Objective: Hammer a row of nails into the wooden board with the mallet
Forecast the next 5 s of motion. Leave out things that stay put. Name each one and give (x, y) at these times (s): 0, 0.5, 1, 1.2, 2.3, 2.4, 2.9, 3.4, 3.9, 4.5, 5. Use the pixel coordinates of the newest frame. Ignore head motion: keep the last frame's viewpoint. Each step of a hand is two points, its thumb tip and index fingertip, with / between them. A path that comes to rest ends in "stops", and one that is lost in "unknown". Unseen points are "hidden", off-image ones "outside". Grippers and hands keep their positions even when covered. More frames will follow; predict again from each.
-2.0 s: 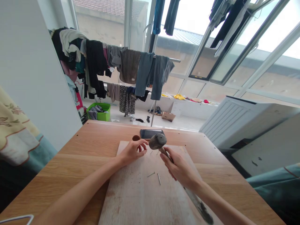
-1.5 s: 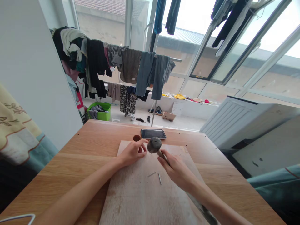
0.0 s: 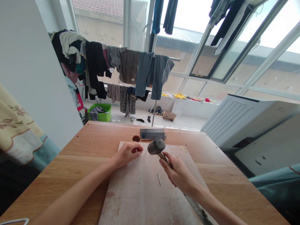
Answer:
rubber mallet with white handle: (172, 170) (163, 170) (184, 168) (189, 169) (181, 171) (179, 171) (164, 168) (158, 170) (189, 197) (176, 189) (176, 189)
pale wooden board: (154, 182) (154, 182) (154, 182) (154, 182) (154, 182) (154, 182) (154, 182) (154, 182) (154, 182) (164, 186) (226, 194)
steel nail: (159, 179) (159, 179) (159, 179) (164, 185) (135, 150) (135, 151) (135, 151) (132, 151) (138, 153) stops
left hand: (140, 152)/(142, 152) (140, 152)/(143, 148) (158, 172)/(159, 173) (165, 188)/(163, 189) (134, 150)/(138, 150) (134, 152)/(137, 152) (133, 152)/(137, 147) (132, 152)/(136, 148) (133, 153)/(135, 144) (122, 210)/(132, 194) (194, 220)/(194, 192)
right hand: (160, 159)/(160, 163) (151, 158)/(150, 160) (171, 156)/(170, 159) (175, 158)/(174, 160) (168, 160)/(166, 163) (166, 160)/(165, 162) (150, 155)/(149, 158) (143, 158)/(144, 162) (185, 180)/(179, 190) (218, 215)/(210, 198) unknown

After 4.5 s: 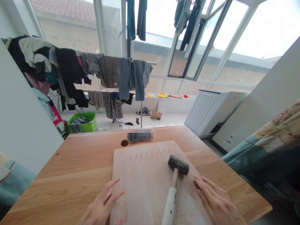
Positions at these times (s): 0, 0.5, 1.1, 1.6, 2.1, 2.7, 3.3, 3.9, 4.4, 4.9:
pale wooden board: (155, 181) (202, 173) (164, 174) (150, 173) (150, 173) (150, 173) (150, 173) (150, 173) (149, 178) (100, 191)
steel nail: (130, 157) (130, 157) (130, 157) (127, 152) hidden hidden hidden (139, 181) stops
steel nail: (169, 149) (169, 149) (169, 149) (165, 144) hidden hidden hidden (146, 152) stops
left hand: (117, 215)/(125, 197) (182, 203)/(180, 179) (132, 195)/(135, 184) (129, 155)/(128, 148) (136, 151)/(137, 150) (142, 146)/(143, 146) (150, 149)/(151, 151) (131, 178)/(133, 162) (115, 196)/(120, 178) (42, 210)/(47, 191)

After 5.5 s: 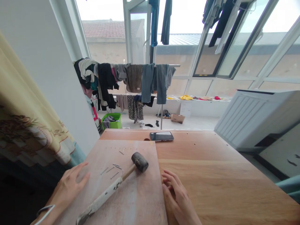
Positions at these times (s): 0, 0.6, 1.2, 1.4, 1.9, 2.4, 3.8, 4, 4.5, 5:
rubber mallet with white handle: (120, 181) (120, 181) (207, 181) (218, 176) (214, 173) (218, 171) (213, 170) stops
pale wooden board: (123, 178) (165, 178) (171, 173) stops
steel nail: (123, 150) (123, 150) (170, 154) (179, 153) (186, 148) (185, 150) stops
steel nail: (121, 153) (121, 153) (121, 153) (121, 153) (121, 153) (121, 153) (121, 153) (121, 153) (179, 148) (180, 149)
left hand: (87, 172)/(87, 165) (129, 174)/(132, 168) (163, 158)/(165, 161) (173, 155)/(177, 158) (183, 151)/(186, 151) (183, 152)/(185, 152) (169, 157)/(171, 154) (157, 156)/(158, 156) (169, 153)/(173, 154) (174, 151)/(176, 155)
right hand: (166, 185)/(161, 176) (216, 187)/(213, 179) (193, 177)/(194, 181) (204, 175)/(208, 176) (199, 168)/(200, 174) (201, 162)/(202, 167) (198, 158)/(198, 163) stops

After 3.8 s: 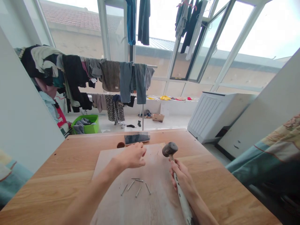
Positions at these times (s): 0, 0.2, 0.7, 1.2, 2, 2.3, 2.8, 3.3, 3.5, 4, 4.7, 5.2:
rubber mallet with white handle: (177, 177) (176, 179) (177, 179) (177, 180) (168, 175) (168, 177) (167, 177) (170, 174) (169, 174) (169, 174) (161, 178) (161, 177)
steel nail: (134, 161) (134, 161) (149, 153) (151, 153) (151, 151) (151, 152) (150, 152) (151, 153) (151, 153) (151, 153) hidden hidden
steel nail: (148, 189) (148, 189) (148, 189) (148, 189) (148, 189) (148, 189) (148, 189) (151, 192) (152, 193) (145, 152) (145, 152) (145, 155)
left hand: (143, 162)/(144, 159) (129, 163)/(131, 163) (143, 157)/(147, 158) (148, 155)/(150, 158) (150, 155)/(154, 149) (150, 154)/(155, 149) (150, 154)/(154, 152) (152, 188)/(155, 190) (157, 198)/(156, 198) (144, 153)/(147, 152) (144, 154)/(147, 149) (140, 165)/(142, 159)
right hand: (169, 159)/(170, 164) (169, 161)/(170, 164) (170, 160)/(170, 164) (170, 161)/(170, 166) (160, 161)/(158, 162) (160, 161)/(159, 164) (158, 162)/(159, 168) (164, 158)/(163, 162) (163, 159)/(163, 164) (161, 160)/(161, 162) (153, 162)/(150, 160) (152, 162)/(150, 163)

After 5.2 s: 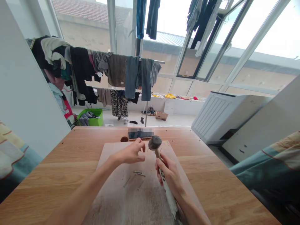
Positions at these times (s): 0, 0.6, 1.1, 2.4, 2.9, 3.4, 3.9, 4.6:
rubber mallet with white handle: (163, 173) (166, 174) (161, 169) (162, 170) (159, 169) (154, 169) (149, 173) (156, 170)
steel nail: (138, 173) (141, 150) (141, 148) (139, 150) stops
steel nail: (142, 175) (142, 175) (142, 175) (146, 175) (133, 146) (134, 148) (135, 149) (134, 151)
left hand: (143, 159)/(145, 154) (140, 155)/(142, 155) (141, 150)/(143, 149) (142, 176)/(149, 178) (134, 145)/(135, 145) (136, 149)/(136, 149) (135, 150)/(137, 146) (141, 183)/(143, 176)
right hand: (156, 157)/(153, 158) (158, 154)/(159, 160) (153, 147)/(153, 148) (155, 148)/(154, 149) (152, 148)/(152, 149) (146, 149)/(147, 150) (141, 153)/(141, 152) (149, 148)/(149, 149)

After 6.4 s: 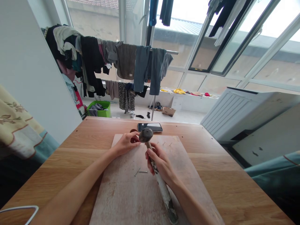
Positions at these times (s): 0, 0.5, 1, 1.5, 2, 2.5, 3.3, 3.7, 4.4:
rubber mallet with white handle: (156, 168) (157, 168) (159, 167) (159, 167) (157, 166) (150, 164) (154, 164) (159, 163) (154, 165)
steel nail: (137, 173) (137, 173) (138, 175) (135, 139) (134, 142) stops
steel nail: (143, 172) (143, 172) (143, 172) (143, 172) (143, 172) (143, 172) (143, 172) (148, 176) (129, 142)
left hand: (139, 143)/(141, 139) (140, 145)/(138, 142) (139, 180)/(139, 181) (134, 142)/(137, 142) (134, 141)/(136, 142) (134, 143)/(137, 140) (136, 145)/(136, 142) (148, 176)/(151, 177) (129, 142)/(132, 142)
right hand: (147, 148)/(145, 146) (149, 148)/(147, 148) (151, 146)/(149, 147) (151, 146)/(149, 147) (149, 146)/(147, 147) (142, 146)/(140, 145) (147, 144)/(145, 145) (152, 141)/(153, 148) (147, 144)/(146, 146)

